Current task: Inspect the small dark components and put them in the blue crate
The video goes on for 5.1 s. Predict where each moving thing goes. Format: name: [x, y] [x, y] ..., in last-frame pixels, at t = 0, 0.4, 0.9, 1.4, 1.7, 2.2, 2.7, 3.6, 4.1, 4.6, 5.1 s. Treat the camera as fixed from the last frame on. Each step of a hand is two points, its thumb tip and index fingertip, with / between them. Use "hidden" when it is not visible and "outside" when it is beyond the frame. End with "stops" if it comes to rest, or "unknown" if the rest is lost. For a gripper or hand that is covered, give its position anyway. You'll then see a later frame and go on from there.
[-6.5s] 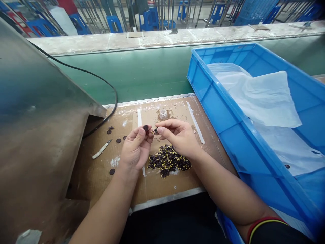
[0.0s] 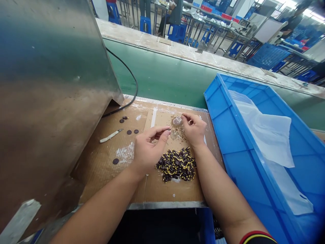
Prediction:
dark round disc: hidden [162, 127] [166, 127] [167, 128] [166, 128] [176, 139] [174, 140] [163, 128] [167, 129] [168, 130] [164, 127]
small black and yellow component: [182, 116] [186, 117] [175, 128] [175, 129] [175, 129] [191, 120] [191, 120] [174, 132] [173, 132] [176, 131] [175, 130]
left hand: [168, 133]/[169, 128] [164, 128]/[164, 126] [166, 131]/[165, 124] [166, 134]/[168, 129] [167, 134]/[168, 129] [163, 133]/[164, 132] [172, 141]/[173, 139] [165, 130]/[163, 124] [164, 131]/[168, 128] [167, 135]/[170, 131] [164, 128]/[162, 127]
right hand: [184, 117]/[182, 114] [187, 118]/[186, 116] [178, 127]/[177, 124] [176, 128]/[176, 126] [177, 129]/[176, 127] [194, 118]/[192, 118] [195, 118]/[194, 118] [176, 130]/[175, 129] [174, 131]/[173, 130] [178, 130]/[177, 129] [179, 129]/[177, 128]

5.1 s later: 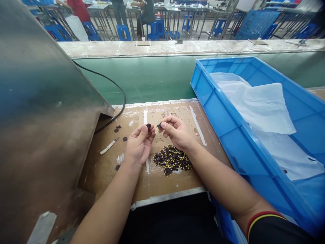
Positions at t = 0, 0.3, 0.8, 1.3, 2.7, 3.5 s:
small black and yellow component: [159, 126] [160, 126] [171, 112] [169, 111] [156, 126] [153, 127]
right hand: [161, 124]/[162, 124] [163, 124]/[163, 124] [173, 113]/[171, 109] [171, 111]/[167, 108] [158, 126]/[158, 124] [154, 131]/[154, 127]

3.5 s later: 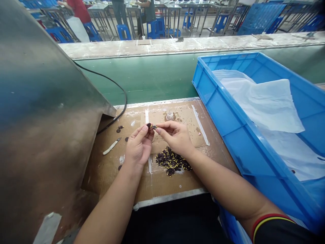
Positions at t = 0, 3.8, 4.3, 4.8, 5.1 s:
right hand: [156, 131]/[156, 127] [205, 223]/[202, 220] [161, 158]/[160, 161] [177, 110]/[176, 110] [179, 108]/[176, 104]

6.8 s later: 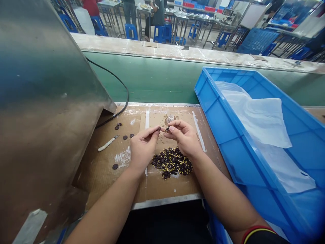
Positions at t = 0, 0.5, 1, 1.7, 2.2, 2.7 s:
right hand: [170, 127]/[169, 126] [170, 128]/[169, 127] [169, 129]/[169, 128] [167, 132]/[166, 128] [165, 133]/[162, 128] [166, 134]/[162, 130]

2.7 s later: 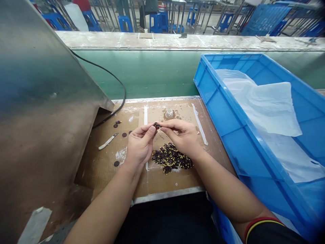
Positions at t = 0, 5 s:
left hand: [157, 128]/[154, 125] [144, 155]/[145, 154]
right hand: [162, 129]/[158, 125] [178, 106]/[177, 105]

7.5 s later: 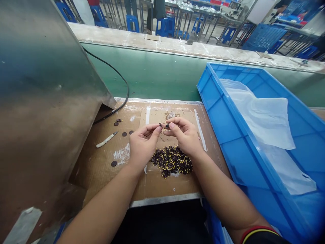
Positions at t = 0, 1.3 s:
small black and yellow component: [167, 127] [180, 112]
right hand: [170, 123]/[167, 123] [181, 112]/[178, 109]

